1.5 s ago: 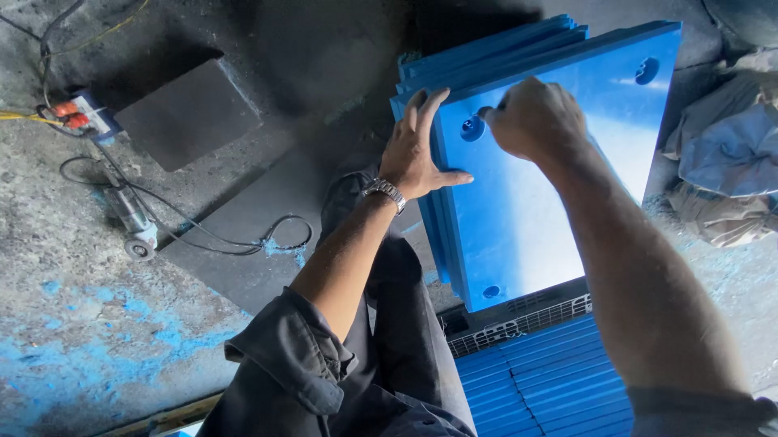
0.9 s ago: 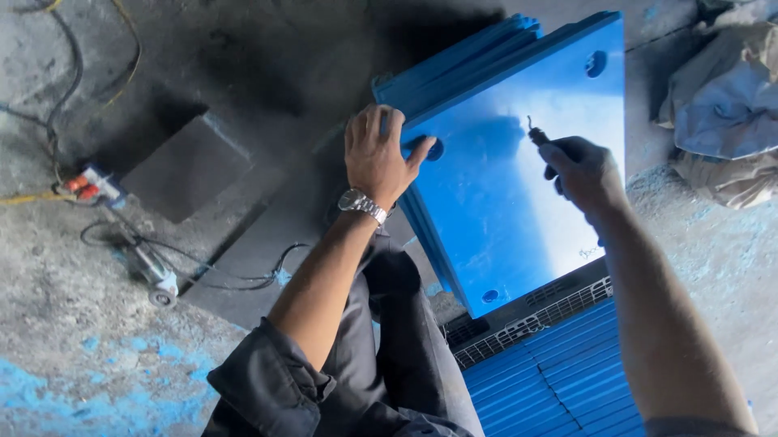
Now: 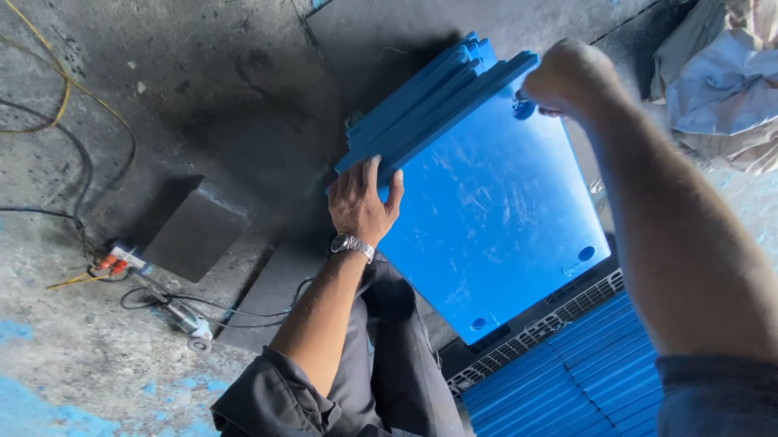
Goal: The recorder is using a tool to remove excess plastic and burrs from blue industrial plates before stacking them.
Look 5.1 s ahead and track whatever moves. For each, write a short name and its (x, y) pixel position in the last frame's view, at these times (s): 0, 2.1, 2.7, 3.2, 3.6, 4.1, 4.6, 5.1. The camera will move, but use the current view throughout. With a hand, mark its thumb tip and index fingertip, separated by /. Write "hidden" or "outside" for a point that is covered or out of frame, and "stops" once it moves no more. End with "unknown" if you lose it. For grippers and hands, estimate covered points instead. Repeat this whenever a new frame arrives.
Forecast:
black-handled deburring tool: (525, 93) outside outside outside outside outside (491, 407) (495, 330)
blue plastic plate with four holes: (492, 206) (466, 406) outside outside outside outside hidden hidden
right hand: (529, 82)/(546, 96) outside outside outside outside outside (498, 411)/(484, 409) (494, 337)/(500, 334)

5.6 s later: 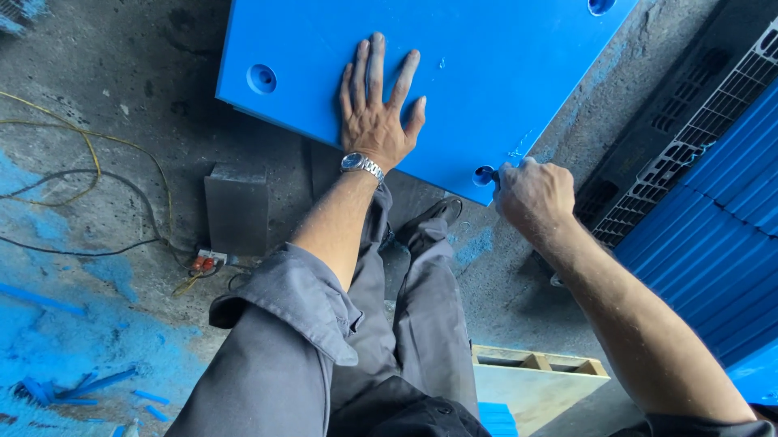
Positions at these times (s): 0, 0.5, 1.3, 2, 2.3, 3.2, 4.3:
black-handled deburring tool: (496, 177) (508, 177) (488, 179) (601, 52) outside (594, 3) (602, 17)
right hand: (497, 189)/(521, 184) (503, 181)/(520, 189) (493, 168)/(476, 171) (595, 54)/(605, 68) (613, 10)/outside outside/(628, 26) (605, 11)/(612, 47)

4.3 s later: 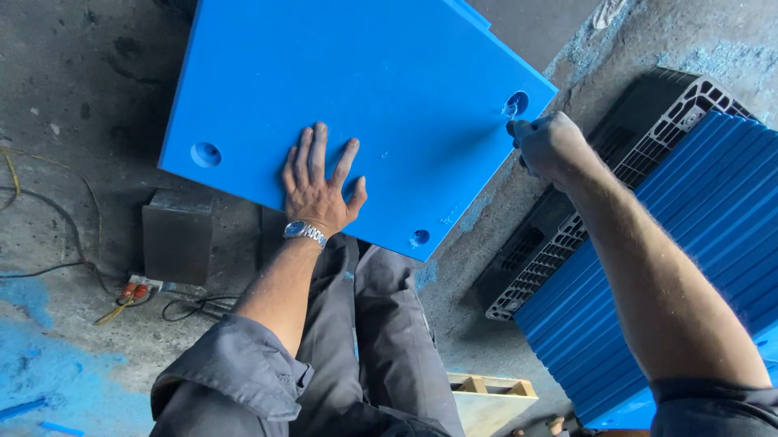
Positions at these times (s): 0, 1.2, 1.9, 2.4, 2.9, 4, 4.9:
black-handled deburring tool: (513, 129) (390, 61) outside outside outside outside outside
left hand: (360, 178)/(353, 139) (350, 178)/(345, 141) (208, 83)/(179, 75) (216, 83)/(189, 75) (213, 81)/(187, 73) (215, 78)/(186, 68) (213, 73)/(188, 74)
right hand: (515, 126)/(521, 153) (383, 65)/(399, 68) outside outside/(312, 2) outside outside outside

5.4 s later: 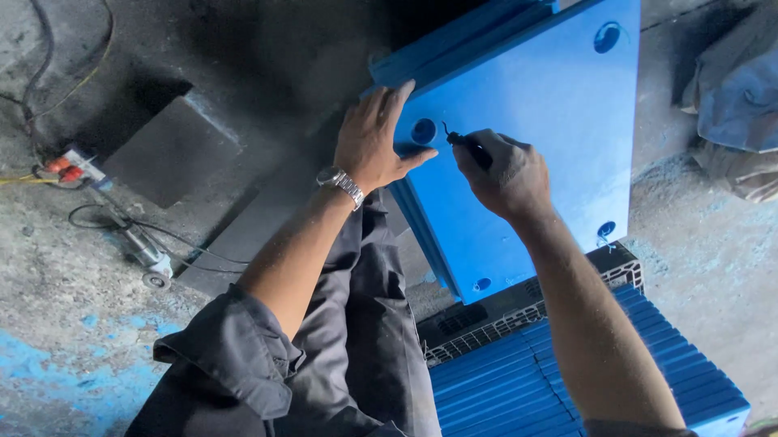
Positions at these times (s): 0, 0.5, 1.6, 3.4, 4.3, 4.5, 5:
black-handled deburring tool: (469, 147) (450, 128) (462, 207) (399, 351) outside outside outside
blue plastic plate with four holes: (529, 158) (529, 158) (529, 158) (420, 242) outside outside outside
left hand: (432, 152)/(406, 79) (420, 178)/(387, 88) (419, 160)/(387, 88) (317, 145)/(307, 135) unknown
right hand: (458, 148)/(467, 144) (445, 134)/(466, 133) (471, 190)/(451, 193) (395, 350)/(391, 350) outside outside outside

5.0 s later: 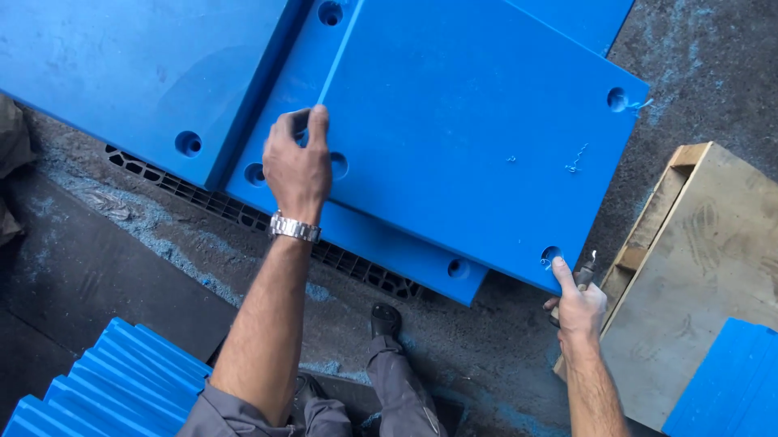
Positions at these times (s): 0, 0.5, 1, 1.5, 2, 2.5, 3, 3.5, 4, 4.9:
black-handled deburring tool: (582, 278) (568, 164) (604, 82) (606, 78) (491, 305) (287, 387) outside outside outside outside
blue plastic plate with four holes: (468, 127) outside outside outside (510, 36) (510, 36) hidden hidden hidden hidden
left hand: (316, 111)/(313, 123) (424, 114)/(386, 62) (403, 112)/(394, 73) (407, 114)/(401, 74) (377, 170)/(366, 137) outside outside outside outside outside
right hand: (556, 260)/(555, 272) (553, 148)/(551, 179) (585, 69)/(593, 109) (588, 70)/(596, 110) (511, 269)/(492, 285) (280, 397)/(297, 394) outside outside outside outside

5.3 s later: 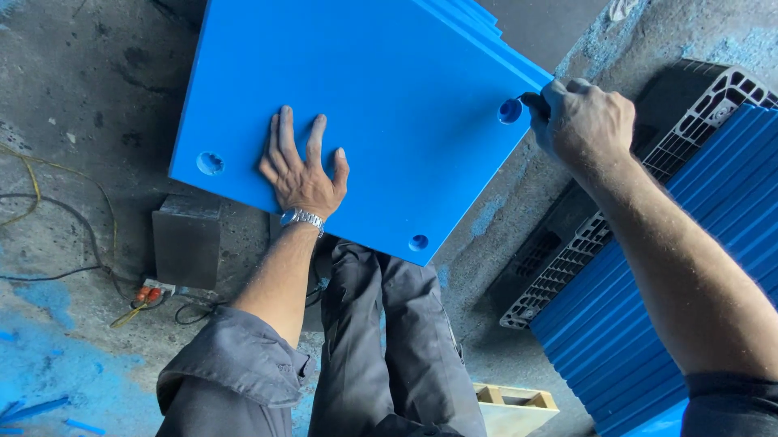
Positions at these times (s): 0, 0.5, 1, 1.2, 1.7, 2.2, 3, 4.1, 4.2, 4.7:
black-handled deburring tool: (536, 104) (513, 137) (550, 136) (527, 149) outside outside outside (228, 149) (225, 178) (192, 157)
left hand: (338, 150)/(320, 118) (340, 150)/(323, 118) (342, 152)/(325, 119) (338, 152)/(319, 119) (232, 114)/(201, 85) (217, 102)/(203, 113) (220, 109)/(206, 120) (137, 114)/(167, 106) (145, 139)/(156, 120) (259, 192)/(165, 160)
right hand: (535, 118)/(556, 102) (517, 138)/(520, 160) (552, 114)/(525, 109) (533, 129)/(511, 127) (305, 5)/outside outside outside (222, 159)/(239, 148) (223, 184)/(234, 171) (199, 165)/(202, 146)

